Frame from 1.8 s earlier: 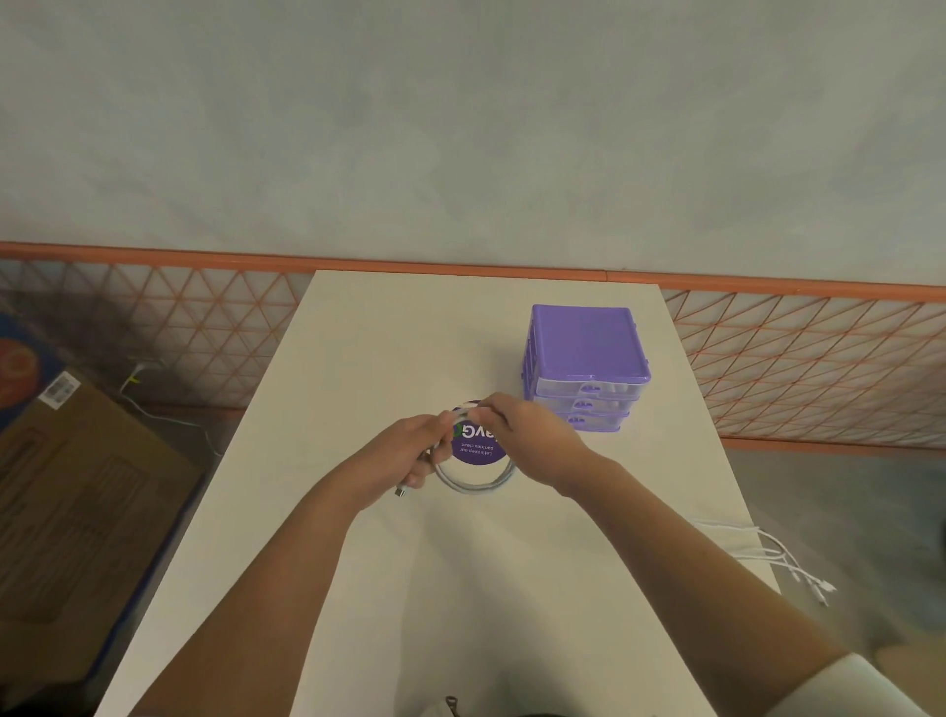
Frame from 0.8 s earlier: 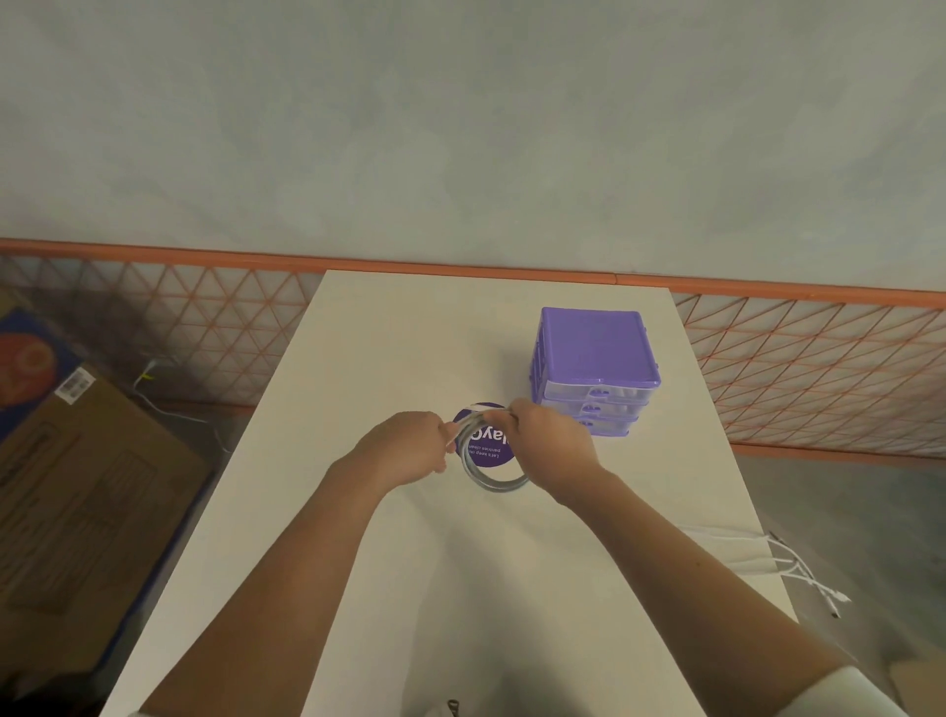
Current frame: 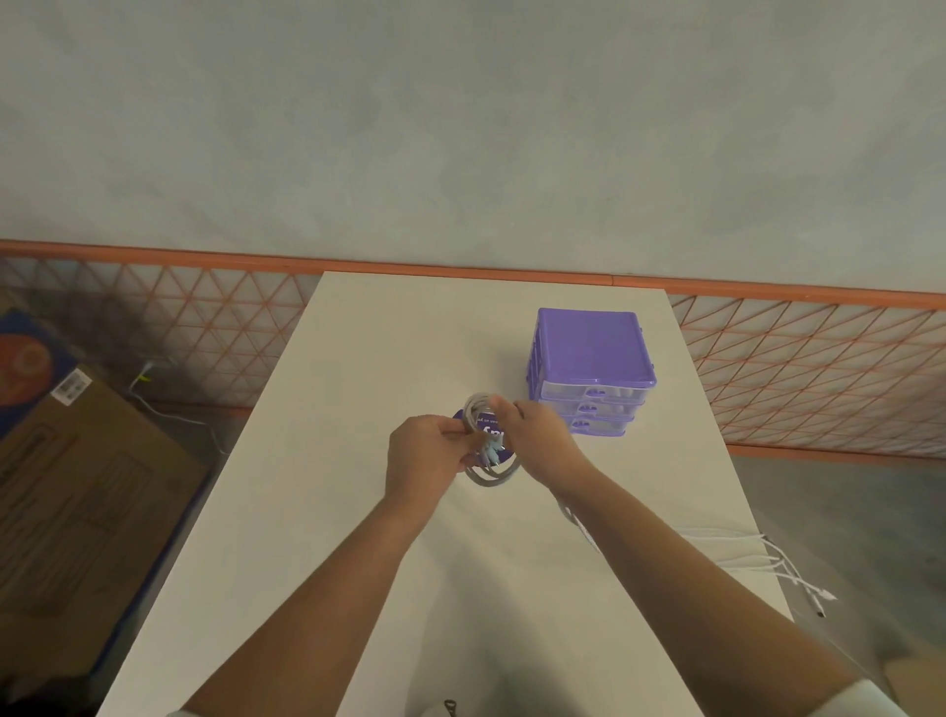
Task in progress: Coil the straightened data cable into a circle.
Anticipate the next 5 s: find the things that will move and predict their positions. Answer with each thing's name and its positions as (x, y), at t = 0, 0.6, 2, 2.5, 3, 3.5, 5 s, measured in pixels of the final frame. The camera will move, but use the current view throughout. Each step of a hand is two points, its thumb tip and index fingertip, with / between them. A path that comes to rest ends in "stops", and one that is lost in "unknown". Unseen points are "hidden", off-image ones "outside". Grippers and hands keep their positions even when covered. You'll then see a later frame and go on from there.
bundle of white data cables: (489, 445) (484, 443) (481, 450) (484, 458) (488, 446) (472, 433) (462, 403)
left hand: (485, 438)/(485, 433) (484, 429)/(441, 434) (464, 399)/(472, 457) (474, 401)/(463, 450) (467, 388)/(465, 442) (426, 384)/(437, 438) (414, 368)/(445, 396)
right hand: (495, 394)/(508, 437) (492, 394)/(504, 437) (496, 405)/(510, 440) (487, 407)/(503, 440) (487, 394)/(488, 420) (480, 441)/(487, 436) (485, 404)/(477, 436)

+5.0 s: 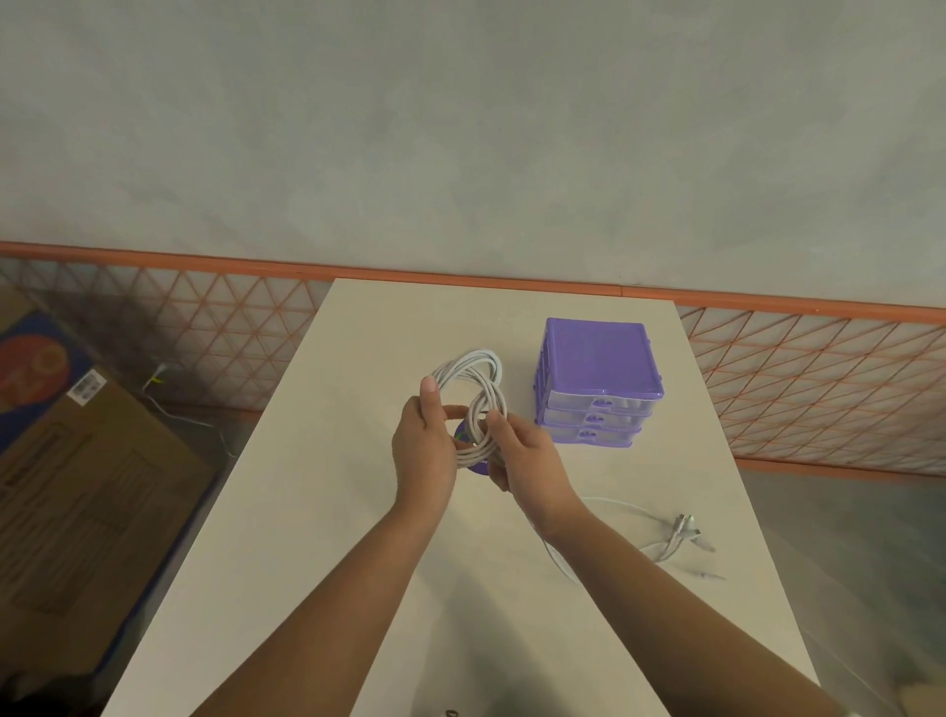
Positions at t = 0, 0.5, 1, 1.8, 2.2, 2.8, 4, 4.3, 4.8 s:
bundle of white data cables: (470, 411) (465, 412) (481, 404) (454, 416) (456, 422) (444, 403) (408, 391) (432, 399) (446, 403)
left hand: (423, 376)/(453, 404) (415, 377)/(447, 409) (432, 369)/(449, 403) (414, 381)/(401, 416) (411, 378)/(391, 412) (380, 355)/(386, 395) (325, 349)/(359, 387) (374, 361)/(396, 400) (399, 375)/(433, 408)
right hand: (493, 413)/(484, 445) (483, 423)/(479, 416) (459, 416)/(459, 446) (475, 410)/(464, 419) (513, 449)/(513, 440) (548, 407)/(550, 388) (479, 532)/(496, 538) (445, 403)/(441, 424) (480, 413)/(483, 434)

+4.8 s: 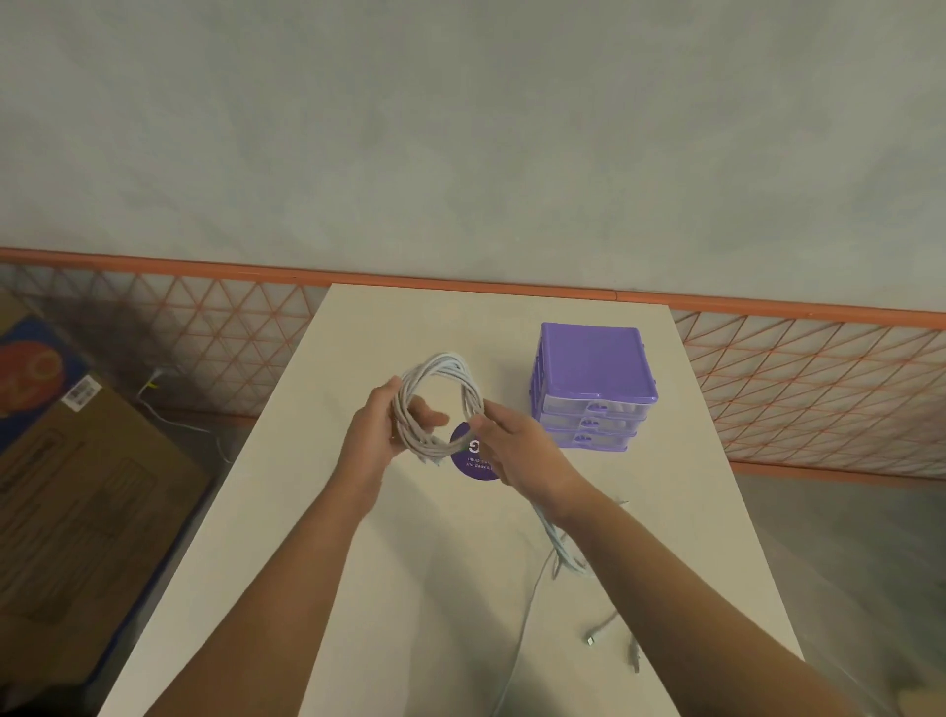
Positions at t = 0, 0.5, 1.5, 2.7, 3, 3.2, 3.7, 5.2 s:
bundle of white data cables: (440, 408) (438, 420) (434, 422) (462, 402) (462, 413) (472, 444) (477, 475) (482, 419)
left hand: (393, 380)/(427, 413) (414, 356)/(411, 408) (423, 356)/(407, 404) (437, 367)/(463, 389) (442, 399)/(457, 393) (436, 376)/(477, 415) (498, 452)/(495, 447) (459, 365)/(459, 400)
right hand: (474, 417)/(477, 439) (455, 419)/(489, 435) (452, 446)/(464, 467) (495, 392)/(504, 419) (498, 397)/(510, 434) (517, 368)/(555, 426) (498, 387)/(541, 437) (504, 420)/(476, 437)

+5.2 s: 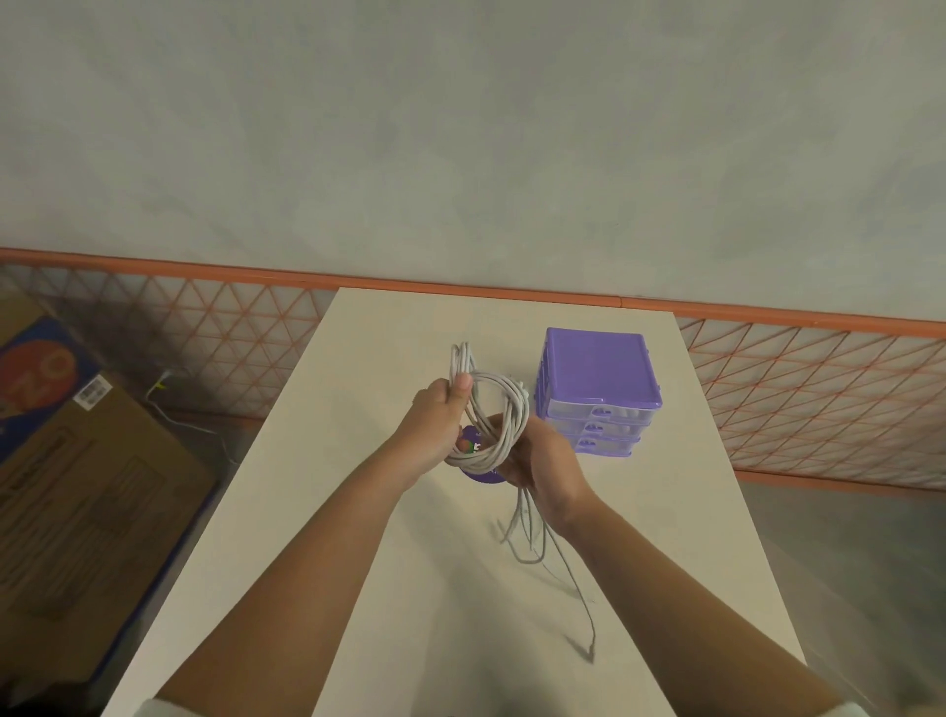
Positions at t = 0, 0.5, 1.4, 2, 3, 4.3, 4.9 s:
bundle of white data cables: (488, 421) (487, 418) (485, 405) (487, 430) (455, 424) (449, 409) (457, 410)
left hand: (466, 368)/(465, 402) (465, 367)/(473, 393) (465, 369)/(481, 396) (469, 393)/(462, 414) (430, 376)/(426, 392) (412, 356)/(428, 387) (411, 348)/(423, 393)
right hand: (509, 422)/(481, 439) (505, 402)/(515, 412) (479, 413)/(497, 424) (502, 400)/(502, 429) (530, 386)/(558, 414) (464, 424)/(486, 463) (476, 435)/(488, 454)

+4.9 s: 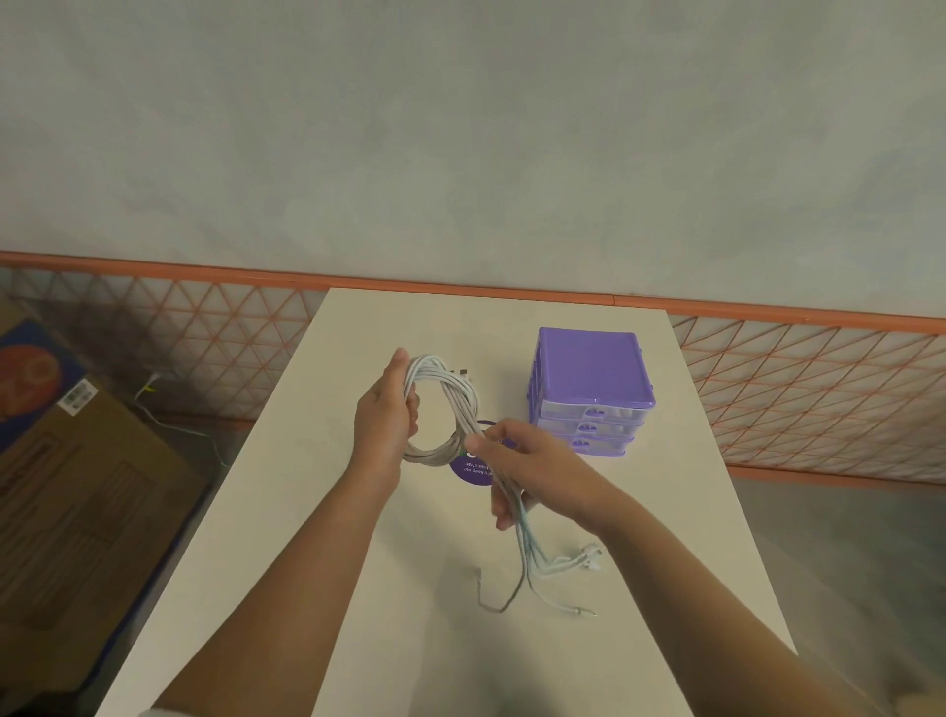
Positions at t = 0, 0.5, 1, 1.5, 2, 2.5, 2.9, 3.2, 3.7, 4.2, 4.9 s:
bundle of white data cables: (448, 414) (448, 424) (447, 423) (450, 431) (453, 434) (457, 435) (457, 444) (473, 448) (485, 475) (483, 501) (471, 436)
left hand: (400, 351)/(413, 397) (413, 350)/(408, 409) (409, 343)/(398, 405) (410, 347)/(403, 414) (445, 377)/(435, 415) (461, 364)/(434, 410) (459, 374)/(468, 418) (454, 398)/(466, 429) (484, 436)/(501, 441) (479, 513)/(498, 501) (458, 376)/(436, 429)
right hand: (466, 440)/(479, 459) (471, 424)/(473, 458) (471, 439)/(479, 463) (477, 444)/(490, 461) (485, 428)/(505, 441) (485, 423)/(501, 436) (488, 424)/(505, 436) (496, 418)/(516, 436) (515, 377)/(517, 419) (500, 420)/(496, 438) (529, 420)/(512, 417)

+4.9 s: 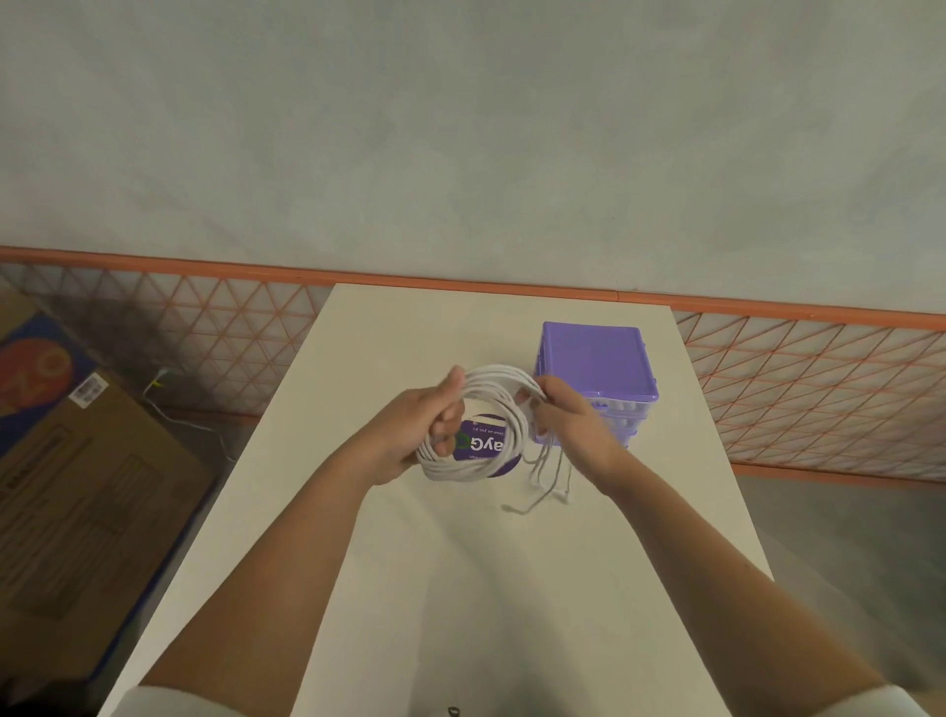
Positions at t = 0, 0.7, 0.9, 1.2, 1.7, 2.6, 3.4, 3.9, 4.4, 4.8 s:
bundle of white data cables: (476, 424) (433, 383) (463, 404) (495, 418) (489, 418) (492, 430) (462, 413) (453, 389) (454, 382) (445, 363)
left hand: (463, 365)/(441, 417) (375, 338)/(394, 383) (415, 355)/(425, 407) (467, 371)/(464, 432) (464, 375)/(465, 434) (471, 377)/(478, 429) (456, 370)/(444, 413) (434, 339)/(427, 383) (421, 331)/(426, 378) (397, 305)/(410, 358)
right hand: (533, 410)/(516, 407) (532, 466)/(536, 490) (550, 450)/(539, 472) (542, 403)/(514, 411) (504, 408)/(481, 423) (512, 418)/(482, 435) (477, 469)/(477, 488) (455, 475)/(458, 475) (458, 469)/(475, 479) (492, 534)/(504, 519)

